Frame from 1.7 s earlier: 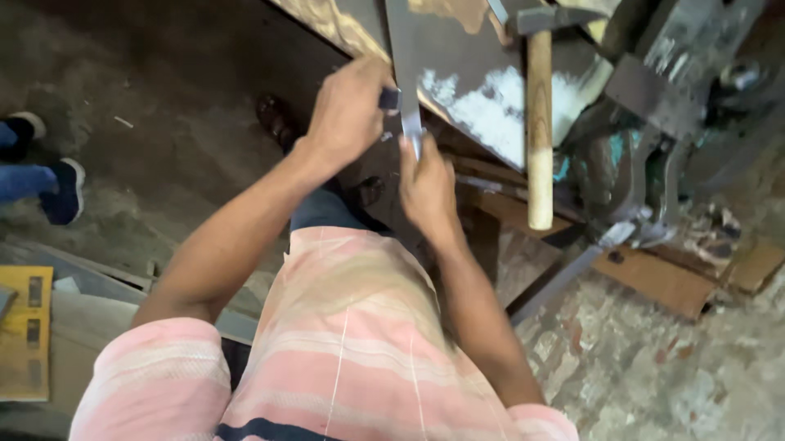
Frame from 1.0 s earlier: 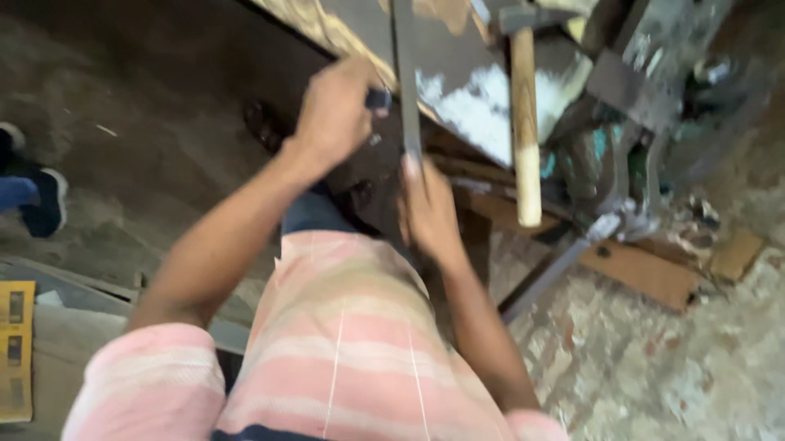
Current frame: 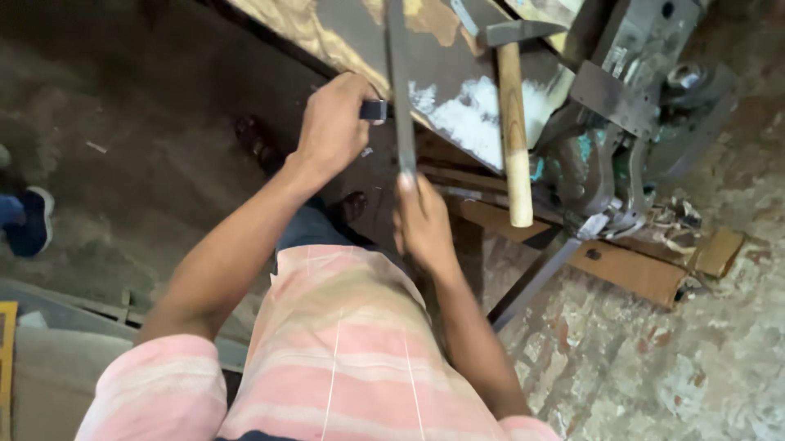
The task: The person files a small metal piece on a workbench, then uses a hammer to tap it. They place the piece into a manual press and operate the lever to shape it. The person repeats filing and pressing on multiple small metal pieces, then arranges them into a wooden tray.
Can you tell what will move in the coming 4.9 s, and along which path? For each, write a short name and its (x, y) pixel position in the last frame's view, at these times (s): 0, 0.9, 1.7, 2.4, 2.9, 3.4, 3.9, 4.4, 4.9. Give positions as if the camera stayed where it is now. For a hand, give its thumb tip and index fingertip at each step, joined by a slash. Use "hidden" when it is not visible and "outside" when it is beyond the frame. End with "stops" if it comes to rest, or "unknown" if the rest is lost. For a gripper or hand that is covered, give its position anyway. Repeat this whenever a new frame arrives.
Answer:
long flat metal file: (402, 108) (402, 151) outside hidden hidden hidden hidden hidden hidden
small dark bent metal piece: (374, 110) (373, 110) (319, 175) (86, 148) outside outside outside outside outside
left hand: (364, 110)/(368, 94) (356, 108)/(362, 97) (346, 167)/(325, 165) (100, 135)/(77, 134) outside outside outside outside outside
right hand: (407, 184)/(400, 205) (401, 228)/(414, 222) outside outside outside outside outside outside outside

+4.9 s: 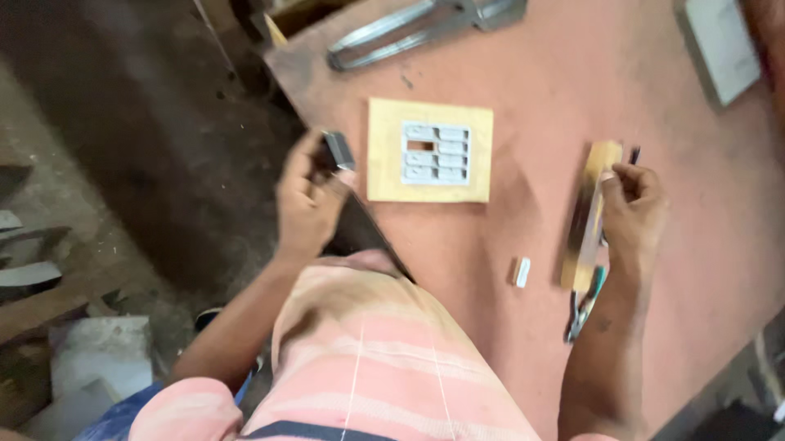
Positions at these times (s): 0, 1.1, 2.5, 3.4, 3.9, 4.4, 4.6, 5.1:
small dark bent metal piece: (339, 151) (439, 152) (420, 126) (430, 120) (431, 121) (422, 124) (411, 131) (411, 131)
wooden tray with white slotted grid: (430, 152) (426, 113) (428, 115) (437, 114) (435, 116) (427, 120) (413, 110) (412, 121)
long wooden stick: (589, 216) (589, 216) (589, 216) (613, 190) (612, 82) (536, 61) (574, 107) (507, 85)
left hand: (355, 166)/(328, 121) (395, 185)/(373, 89) (392, 145)/(405, 134) (400, 136)/(396, 136) (400, 140)/(395, 141) (399, 143)/(399, 136) (378, 129)/(354, 87) (378, 152)/(295, 106)
right hand: (601, 165)/(607, 152) (440, 153)/(443, 135) (439, 143)/(418, 115) (599, 198)/(599, 216) (595, 79)/(584, 56) (501, 78)/(505, 54) (493, 101)/(504, 83) (473, 104)/(486, 88)

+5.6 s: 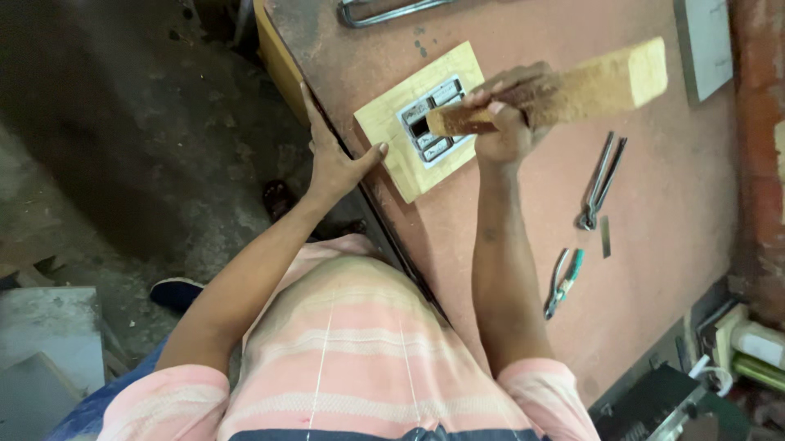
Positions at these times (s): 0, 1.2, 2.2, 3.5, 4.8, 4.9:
wooden tray with white slotted grid: (427, 121) (420, 111) (448, 122) (446, 144) (467, 159) (463, 155)
long wooden stick: (552, 98) (551, 117) (600, 143) stops
green-handled pliers: (562, 283) hidden (548, 200) (415, 165) (548, 122) (554, 127)
left hand: (386, 144)/(302, 82) (367, 135)/(284, 65) (425, 194)/(416, 96) (401, 175)/(405, 141) (468, 170)/(491, 116) (455, 158)/(485, 127)
right hand: (510, 98)/(522, 77) (547, 131)/(563, 122) (567, 186)/(543, 158) (377, 225)/(373, 177) (583, 104)/(577, 64) (556, 135)/(589, 70)

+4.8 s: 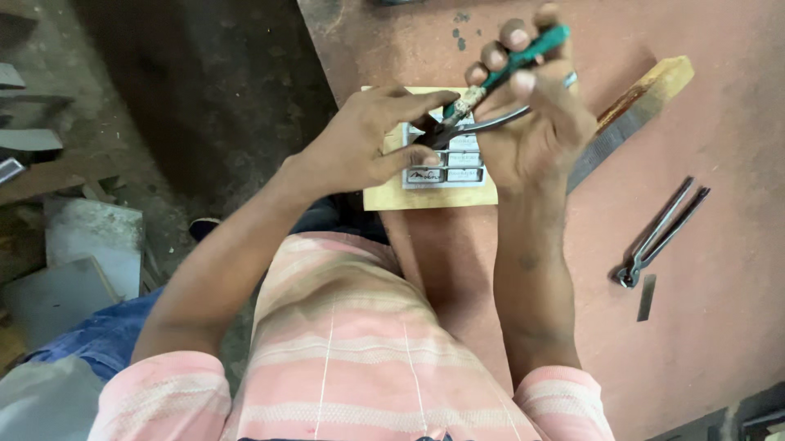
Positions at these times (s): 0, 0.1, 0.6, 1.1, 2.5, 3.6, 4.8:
wooden tray with white slotted grid: (432, 148) (426, 143) (424, 144) (419, 136) (397, 163) (439, 171) (393, 48)
green-handled pliers: (493, 92) (487, 97) (448, 133) (442, 140) (531, 239) (622, 289) (622, 289)
small white-topped block: (514, 276) (514, 276) (514, 276) (514, 276) (514, 276) (514, 276) (515, 181)
thin flat metal strip: (646, 298) (646, 298) (646, 298) (646, 298) (646, 298) (626, 274) (661, 206)
left hand: (436, 161)/(454, 94) (421, 148)/(447, 108) (428, 133)/(443, 116) (411, 121)/(425, 104) (363, 208)/(352, 127) (400, 229)/(399, 150) (442, 186)/(452, 140)
right hand: (541, 63)/(542, 14) (499, 107)/(545, 17) (511, 135)/(484, 69) (498, 153)/(469, 86) (526, 191)/(509, 210) (622, 286)/(632, 288) (509, 194)/(527, 178)

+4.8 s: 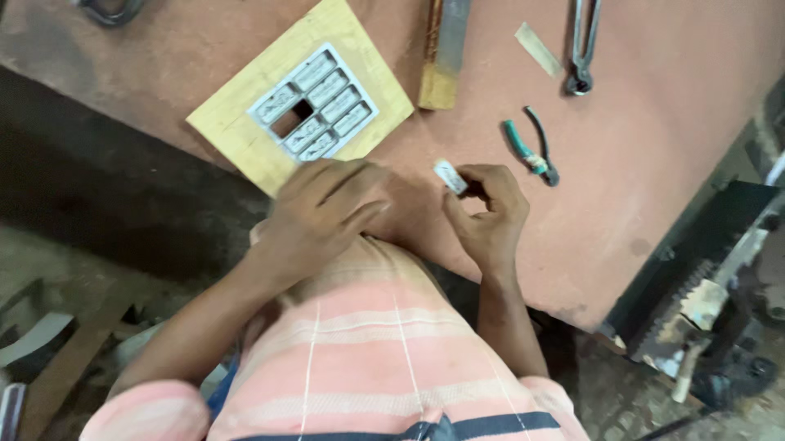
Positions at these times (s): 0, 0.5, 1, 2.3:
wooden tray with white slotted grid: (303, 105) (395, 134) (419, 164) (430, 163)
long wooden stick: (446, 34) (446, 34) (583, 134) (635, 244)
small white-topped block: (450, 178) (404, 161) (407, 169) (424, 163)
left hand: (382, 207)/(377, 170) (402, 176)/(402, 156) (407, 183)/(406, 176) (386, 192)/(319, 147)
right hand: (449, 188)/(460, 172) (487, 144)/(516, 123) (560, 163)/(541, 146) (656, 219)/(678, 183)

